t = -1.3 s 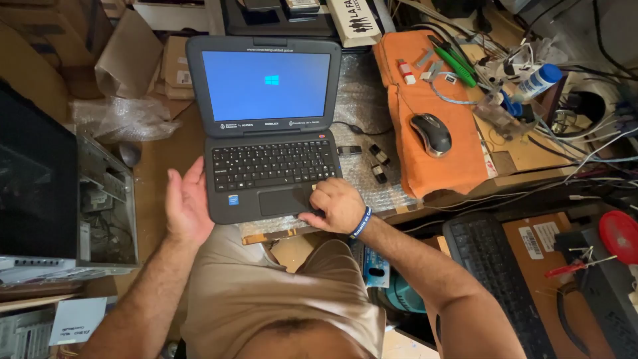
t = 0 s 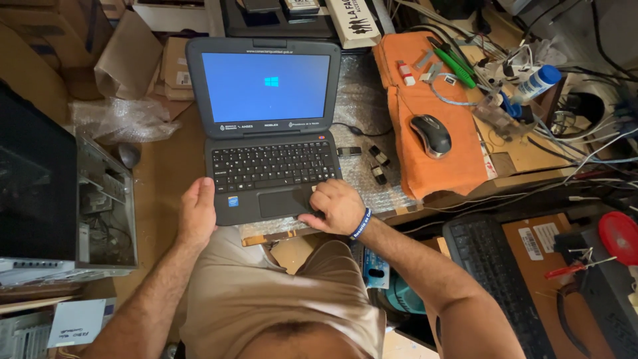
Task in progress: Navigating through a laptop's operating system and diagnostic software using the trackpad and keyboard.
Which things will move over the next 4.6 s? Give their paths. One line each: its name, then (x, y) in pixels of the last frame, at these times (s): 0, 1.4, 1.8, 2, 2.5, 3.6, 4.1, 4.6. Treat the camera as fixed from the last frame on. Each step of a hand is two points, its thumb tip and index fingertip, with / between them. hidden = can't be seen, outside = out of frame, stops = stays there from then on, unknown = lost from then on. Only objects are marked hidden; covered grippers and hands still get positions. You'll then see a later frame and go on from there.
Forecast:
left hand: (207, 180)/(212, 182) (229, 188)/(194, 156) (281, 233)/(273, 204) (274, 226)/(264, 207) (265, 221)/(258, 203) (267, 220)/(261, 198) stops

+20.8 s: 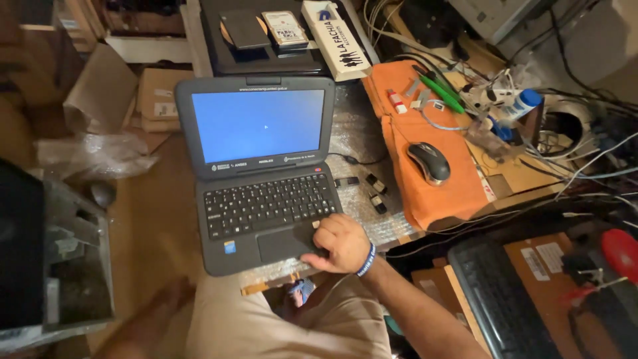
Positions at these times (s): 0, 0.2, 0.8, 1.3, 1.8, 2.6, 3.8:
left hand: (195, 286)/(194, 286) (182, 257)/(176, 255) (275, 279)/(267, 264) (263, 276)/(254, 250) (269, 272)/(255, 251) (261, 272)/(253, 255) (252, 267)/(238, 247)
right hand: (302, 258)/(322, 248) (302, 259)/(321, 248) (300, 268)/(319, 258) (300, 266)/(318, 253) (301, 265)/(317, 252) (302, 270)/(318, 253) (304, 272)/(316, 250)

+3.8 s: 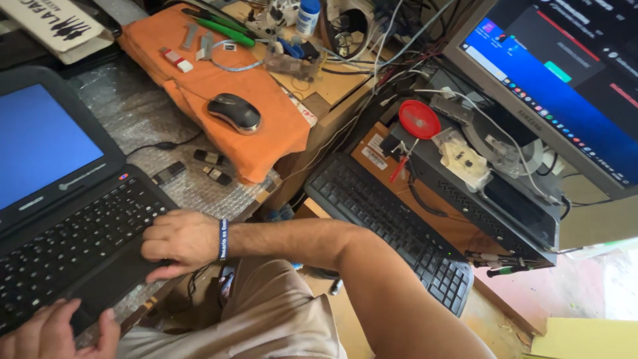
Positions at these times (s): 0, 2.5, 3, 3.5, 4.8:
right hand: (146, 282)/(155, 253) (138, 301)/(121, 279) (137, 295)/(119, 273) (140, 285)/(124, 253) (140, 284)/(125, 258)

